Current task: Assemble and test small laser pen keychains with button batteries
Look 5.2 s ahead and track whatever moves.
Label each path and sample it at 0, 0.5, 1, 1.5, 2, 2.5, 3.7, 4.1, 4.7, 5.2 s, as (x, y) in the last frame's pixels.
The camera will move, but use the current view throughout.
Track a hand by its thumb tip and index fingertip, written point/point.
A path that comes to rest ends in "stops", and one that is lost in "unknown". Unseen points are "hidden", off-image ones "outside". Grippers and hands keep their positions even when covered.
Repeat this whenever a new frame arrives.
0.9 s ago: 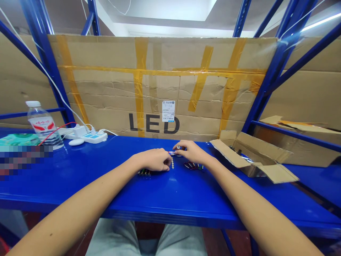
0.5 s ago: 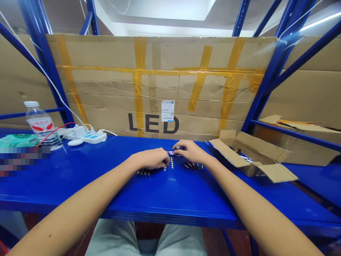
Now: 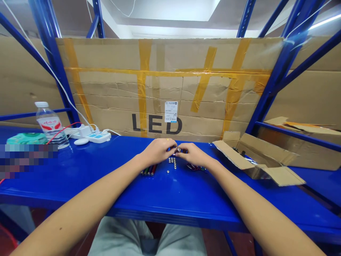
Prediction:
small laser pen end cap: hidden hidden hidden hidden hidden (164, 154) (172, 145) stops
left hand: (174, 150)/(175, 150) (169, 157)/(173, 160) (165, 169)/(169, 171) (166, 168)/(166, 169) (178, 150)/(178, 152) (160, 158)/(161, 159) (173, 145)/(174, 146) stops
right hand: (176, 154)/(174, 155) (177, 152)/(174, 153) (176, 151)/(178, 148) (178, 156)/(175, 155) (176, 156)/(176, 155) (176, 154)/(172, 153) (177, 148)/(172, 144) (178, 146)/(177, 147) (177, 147)/(179, 149) (177, 145)/(177, 151)

